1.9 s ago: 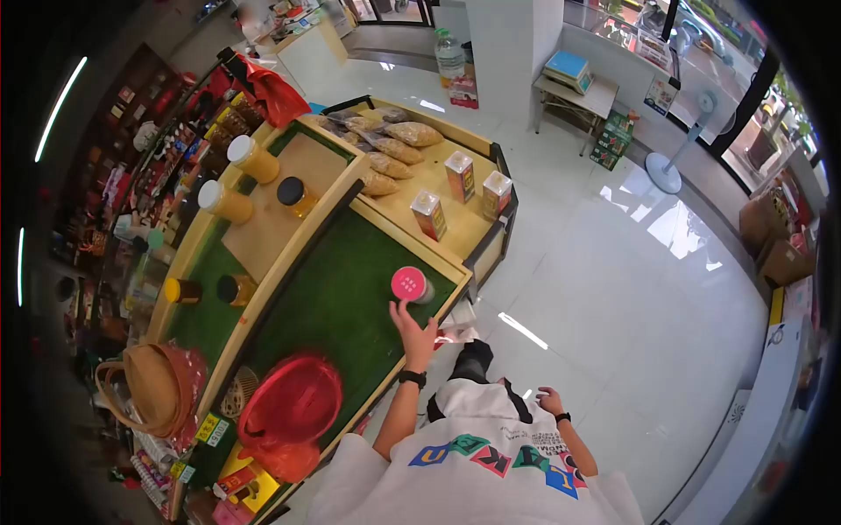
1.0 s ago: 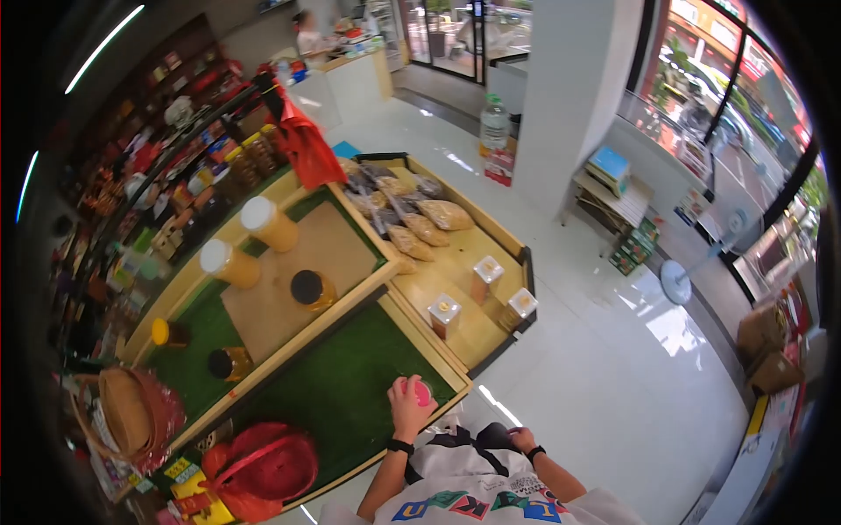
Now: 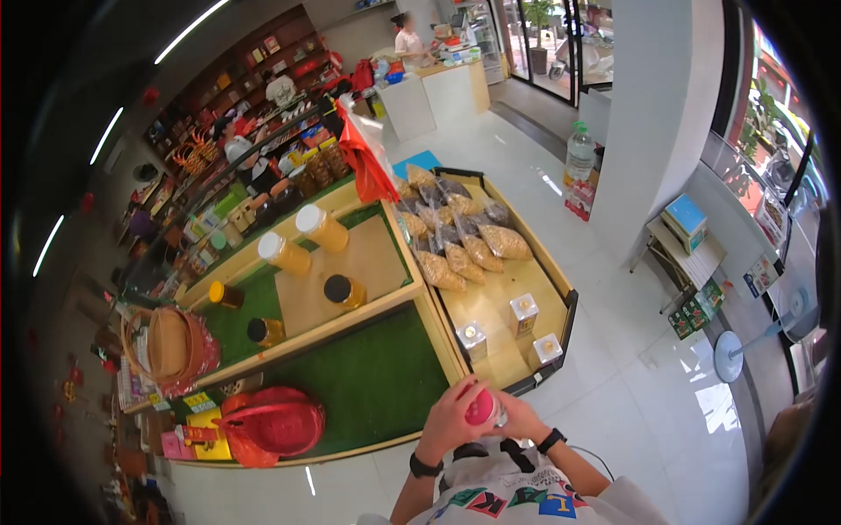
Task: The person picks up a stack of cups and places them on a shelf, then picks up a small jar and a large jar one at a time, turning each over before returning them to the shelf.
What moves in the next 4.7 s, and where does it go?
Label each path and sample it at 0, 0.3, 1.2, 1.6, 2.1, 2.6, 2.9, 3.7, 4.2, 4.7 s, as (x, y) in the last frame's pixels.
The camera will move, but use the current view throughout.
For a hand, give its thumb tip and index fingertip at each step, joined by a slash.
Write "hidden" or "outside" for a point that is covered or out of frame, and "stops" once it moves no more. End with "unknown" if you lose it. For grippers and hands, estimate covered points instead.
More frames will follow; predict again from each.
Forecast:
stack of cups in a pink-lidded tube: (485, 409) (483, 415) (434, 472) (393, 518) outside outside outside outside outside outside
left hand: (494, 418)/(487, 383) (465, 392)/(461, 368) (400, 453)/(391, 438) (358, 519)/(343, 494) outside outside outside outside outside outside
right hand: (483, 431)/(487, 390) (493, 441)/(488, 404) (440, 492)/(440, 460) outside/(399, 510) outside outside outside outside outside outside

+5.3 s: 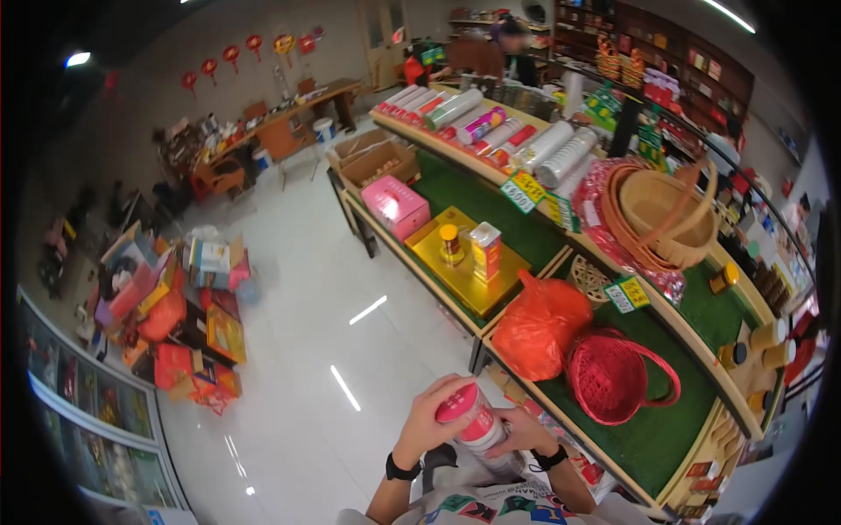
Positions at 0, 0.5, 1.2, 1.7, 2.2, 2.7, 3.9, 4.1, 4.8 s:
stack of cups in a pink-lidded tube: (476, 421) (382, 394) (378, 349) (410, 311) (439, 285) (422, 277) (421, 214) (425, 212) (426, 204)
left hand: (475, 413)/(472, 380) (367, 395)/(361, 355) (392, 380)/(374, 350) (425, 329)/(414, 312) (450, 296)/(433, 273) (432, 274)/(414, 260) (423, 205)/(423, 189) (425, 209)/(426, 201) (422, 206)/(425, 192)
right hand: (487, 455)/(479, 418) (405, 423)/(392, 394) (383, 374)/(387, 336) (421, 329)/(418, 297) (447, 301)/(441, 277) (421, 287)/(420, 273) (420, 216)/(436, 209) (422, 216)/(439, 208) (425, 266)/(433, 267)

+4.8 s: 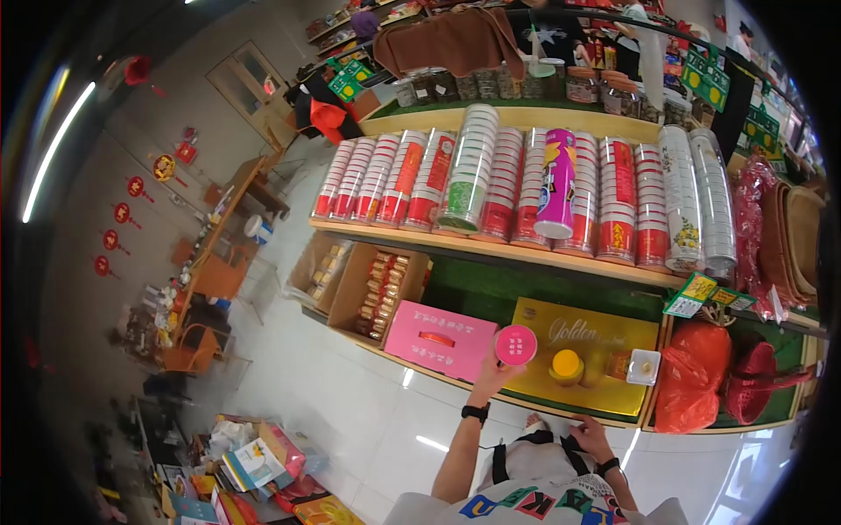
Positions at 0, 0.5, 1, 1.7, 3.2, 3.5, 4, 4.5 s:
small jar in a clear box with a red label: (635, 366) (635, 366) (635, 366) (635, 366) (635, 366) (631, 365) (628, 376) (627, 396)
left hand: (524, 367)/(507, 335) (525, 371)/(491, 332) (500, 446)/(492, 427) (511, 493)/(508, 482) (663, 405)/(656, 373) (665, 392)/(661, 361) (655, 395)/(653, 378) (652, 417)/(651, 397)
right hand: (569, 431)/(573, 420) (585, 445)/(581, 437) (594, 478)/(591, 474) (588, 510)/(579, 509) (660, 475)/(660, 467) (659, 480)/(664, 471) (685, 467)/(681, 463) (697, 469)/(696, 465)

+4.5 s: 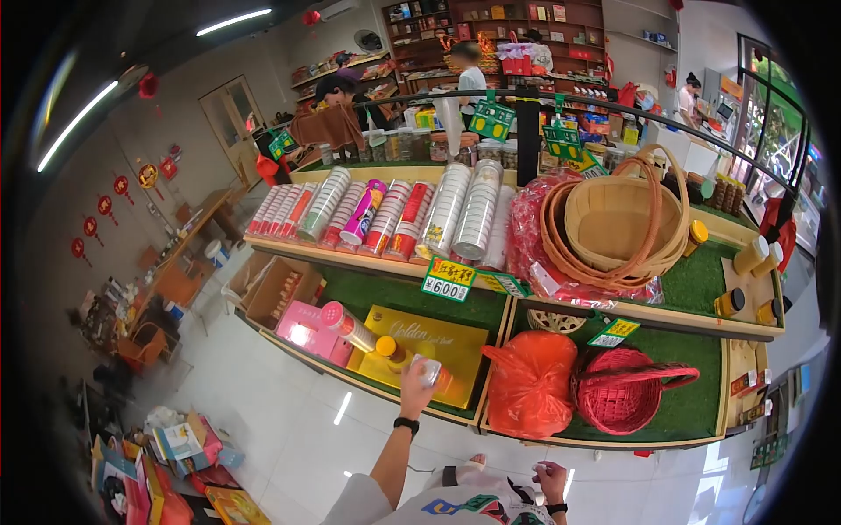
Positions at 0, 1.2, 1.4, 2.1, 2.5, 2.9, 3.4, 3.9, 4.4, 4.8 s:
small jar in a clear box with a red label: (435, 377) (439, 455) (445, 456) (504, 463) (557, 472) (595, 481) (618, 488) (638, 478) (653, 475) (662, 476)
crumpled white tissue: hidden hidden hidden hidden (711, 469) (679, 489) hidden hidden hidden hidden
left hand: (437, 384)/(426, 361) (444, 464)/(438, 439) (449, 463)/(445, 438) (517, 476)/(523, 453) (577, 489)/(593, 468) (612, 505)/(624, 484) (636, 504)/(650, 487) (656, 494)/(672, 481) (675, 487)/(687, 472) (684, 485)/(694, 470)
right hand: (538, 468)/(538, 464) outside/(695, 519) outside unknown

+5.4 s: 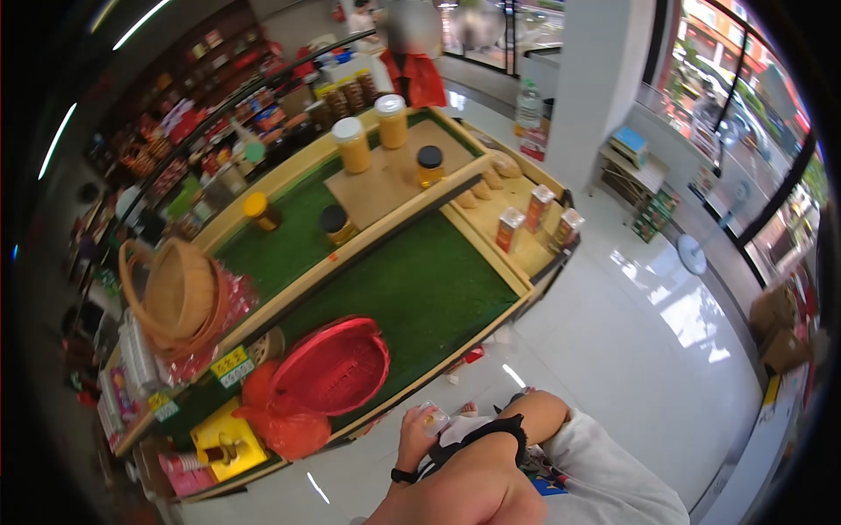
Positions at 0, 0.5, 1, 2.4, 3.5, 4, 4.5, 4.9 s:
small jar in a clear box with a red label: (432, 421) (461, 425) (495, 416) (511, 414) (523, 314) (535, 261) (552, 222) (547, 228)
crumpled white tissue: hidden hidden (544, 335) (553, 319) (572, 288) (566, 267) hidden hidden
left hand: (442, 427)/(435, 410) (473, 428)/(459, 413) (506, 423)/(496, 405) (528, 413)/(507, 400) (534, 322)/(524, 299) (539, 267)/(537, 245) (560, 226)/(558, 209) (555, 234)/(556, 219)
right hand: outside outside (545, 340)/(536, 327) (549, 316)/(544, 315) (568, 287)/(562, 289) (566, 263)/(557, 262) (549, 248)/(546, 229) (543, 250)/(540, 235)

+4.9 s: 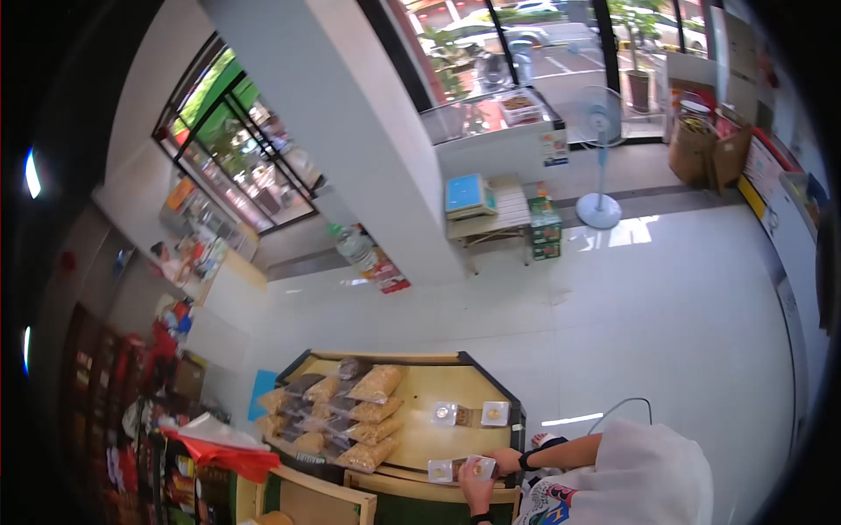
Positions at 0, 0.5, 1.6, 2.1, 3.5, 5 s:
left hand: (493, 473)/(481, 460) (496, 482)/(487, 462) (527, 524)/(511, 516) outside outside unknown
right hand: (494, 475)/(478, 460) (501, 482)/(499, 468) (530, 463)/(538, 463) (550, 485)/(537, 485) outside outside

